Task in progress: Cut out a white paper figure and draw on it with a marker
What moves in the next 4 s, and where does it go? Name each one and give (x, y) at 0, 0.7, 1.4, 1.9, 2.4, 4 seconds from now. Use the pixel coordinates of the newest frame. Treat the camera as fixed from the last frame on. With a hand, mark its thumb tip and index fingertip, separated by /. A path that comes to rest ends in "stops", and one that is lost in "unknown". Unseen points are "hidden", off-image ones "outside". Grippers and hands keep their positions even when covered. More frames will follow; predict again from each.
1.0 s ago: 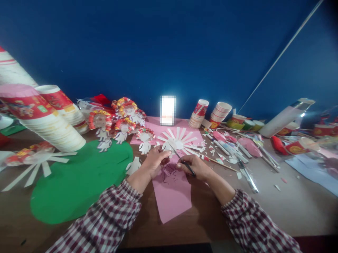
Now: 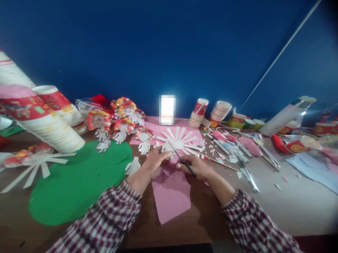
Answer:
black-handled scissors: (180, 160) (180, 159) (181, 157) (183, 153) (191, 148) (189, 151)
white paper figure: (167, 147) (167, 147) (163, 145) (165, 147) (173, 151) hidden
left hand: (174, 152)/(168, 152) (174, 152)/(167, 151) (170, 147)/(166, 147) (168, 148)/(166, 146) (176, 152)/(175, 151) unknown
right hand: (175, 168)/(179, 169) (174, 167)/(181, 170) (175, 165)/(177, 166) (175, 162)/(177, 161) (180, 156)/(181, 149) (180, 157)/(181, 151)

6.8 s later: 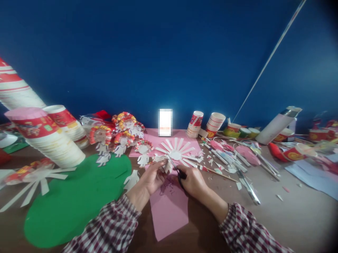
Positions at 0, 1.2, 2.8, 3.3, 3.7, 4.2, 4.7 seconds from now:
black-handled scissors: (176, 169) (177, 169) (183, 164) (204, 167) (213, 182) (212, 185) (210, 191)
white paper figure: (168, 166) (171, 165) (166, 163) (166, 163) (170, 169) (172, 174) (172, 174)
left hand: (167, 162)/(164, 160) (168, 161)/(167, 162) (165, 158)/(164, 158) (167, 160)/(166, 162) (175, 167)/(168, 168) (174, 165)/(172, 159) outside
right hand: (174, 175)/(173, 171) (175, 175)/(175, 173) (185, 170)/(184, 165) (196, 173)/(201, 159) (225, 190)/(216, 181) (223, 196)/(224, 195) (210, 163)/(209, 159)

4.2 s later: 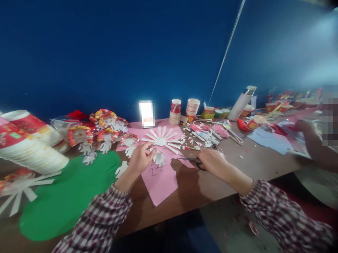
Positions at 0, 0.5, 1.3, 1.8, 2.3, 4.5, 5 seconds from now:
left hand: (157, 149)/(156, 145) (247, 214)/(247, 206) (281, 232)/(272, 212) (244, 194)/(236, 186) unknown
right hand: (200, 165)/(201, 164) (188, 142)/(188, 139) (191, 120)/(191, 120) (186, 123)/(186, 121) (180, 126)/(180, 124) (170, 130)/(170, 128) (175, 132)/(174, 129)

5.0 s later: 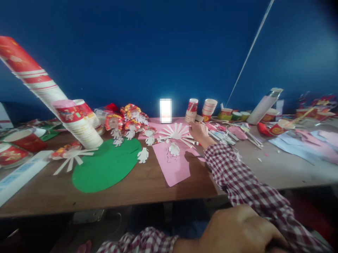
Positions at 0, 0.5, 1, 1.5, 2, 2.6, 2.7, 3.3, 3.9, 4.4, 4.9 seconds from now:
left hand: outside/(288, 250) (245, 249)/(245, 247) (164, 144)/(166, 145) (164, 147)/(165, 147) (164, 148)/(167, 149) stops
right hand: (191, 127)/(190, 125) (180, 137)/(178, 135) (179, 139)/(178, 139) (175, 143)/(175, 145) (199, 157)/(197, 157) (209, 152)/(206, 151) (207, 151)/(204, 150) (195, 138)/(193, 137) (194, 144)/(192, 143) (201, 136)/(199, 134) (201, 141)/(199, 142)

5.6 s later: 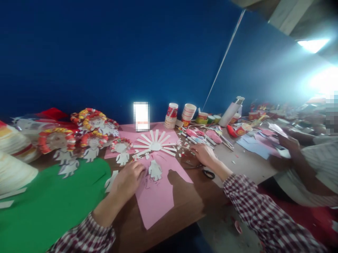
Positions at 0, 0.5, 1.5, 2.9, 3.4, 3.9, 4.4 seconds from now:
blue and white marker: hidden hidden hidden (180, 201) (197, 204) (198, 184) (193, 145)
small marker cap: hidden hidden hidden (164, 203) (158, 216) (184, 187) hidden
left hand: (145, 169)/(146, 170) (146, 170)/(148, 167) (147, 170)/(148, 169) (160, 199)/(156, 205) (160, 218)/(169, 198) (175, 231)/(176, 201) (166, 195)/(166, 192)
right hand: (193, 150)/(190, 150) (191, 158)/(186, 156) (195, 145)/(195, 144) (187, 203)/(194, 200) (186, 215)/(181, 216) (187, 192)/(187, 189) (191, 146)/(191, 143)

